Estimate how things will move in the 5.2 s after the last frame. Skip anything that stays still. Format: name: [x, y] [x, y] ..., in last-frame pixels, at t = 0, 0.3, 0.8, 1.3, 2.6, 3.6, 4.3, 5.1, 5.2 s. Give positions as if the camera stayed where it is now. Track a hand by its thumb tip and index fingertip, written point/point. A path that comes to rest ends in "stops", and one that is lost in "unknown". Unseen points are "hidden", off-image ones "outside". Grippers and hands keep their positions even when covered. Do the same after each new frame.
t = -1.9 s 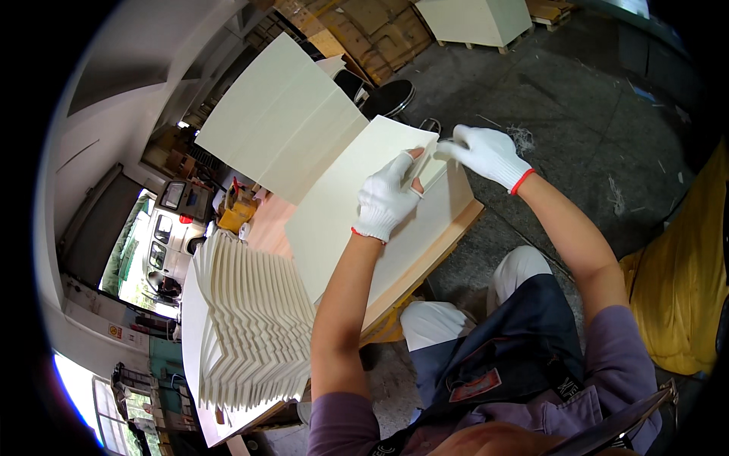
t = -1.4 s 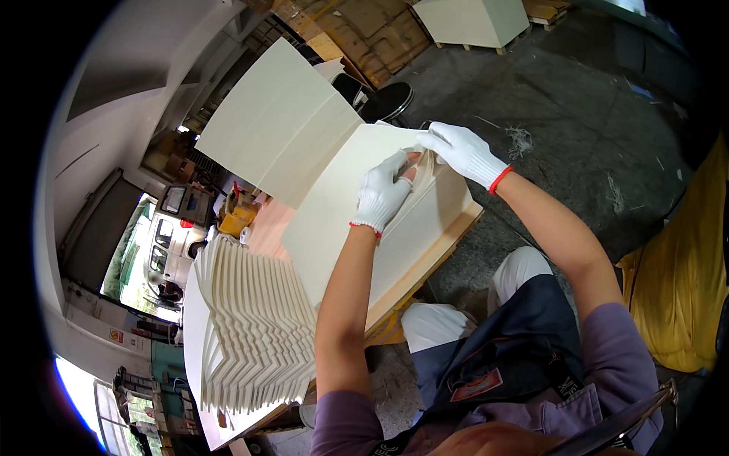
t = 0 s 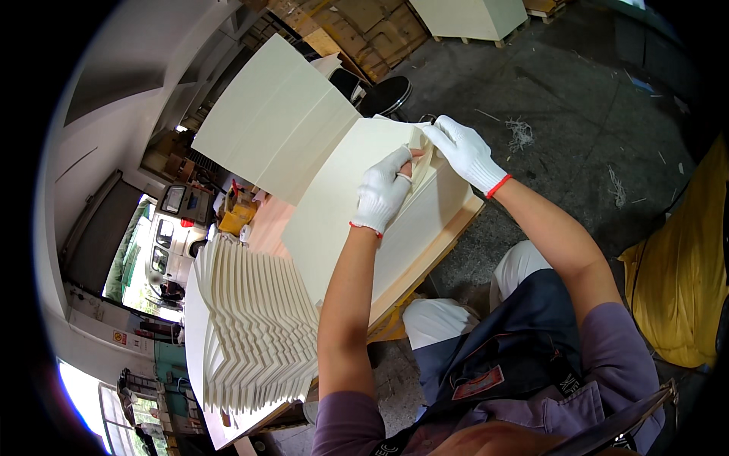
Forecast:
right hand: [427, 128]/[435, 138] [429, 128]/[437, 137] [439, 149]/[456, 143] [428, 127]/[428, 133] [428, 129]/[430, 136] [429, 134]/[430, 135] [430, 133]/[435, 135] [442, 145]/[460, 148] [440, 155]/[458, 152]

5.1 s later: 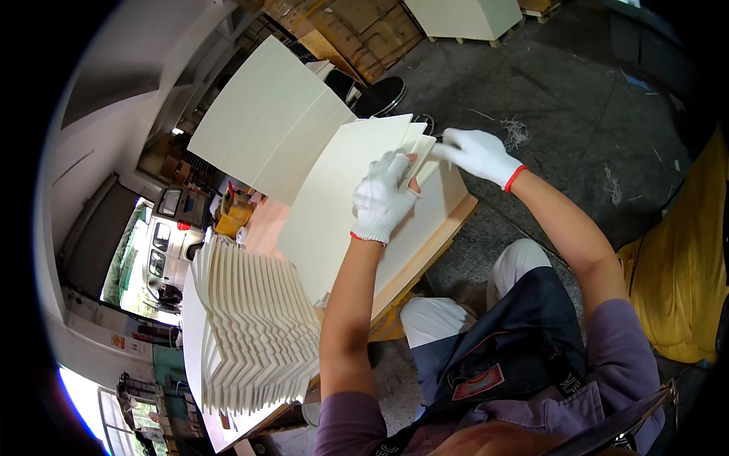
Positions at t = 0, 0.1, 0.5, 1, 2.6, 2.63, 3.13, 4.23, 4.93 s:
right hand: [437, 145]/[455, 147] [434, 155]/[452, 151] [417, 146]/[428, 138] [424, 133]/[422, 133] [423, 135]/[431, 139] [423, 135]/[431, 138] [428, 135]/[434, 135] [424, 134]/[423, 135] [427, 134]/[430, 137]

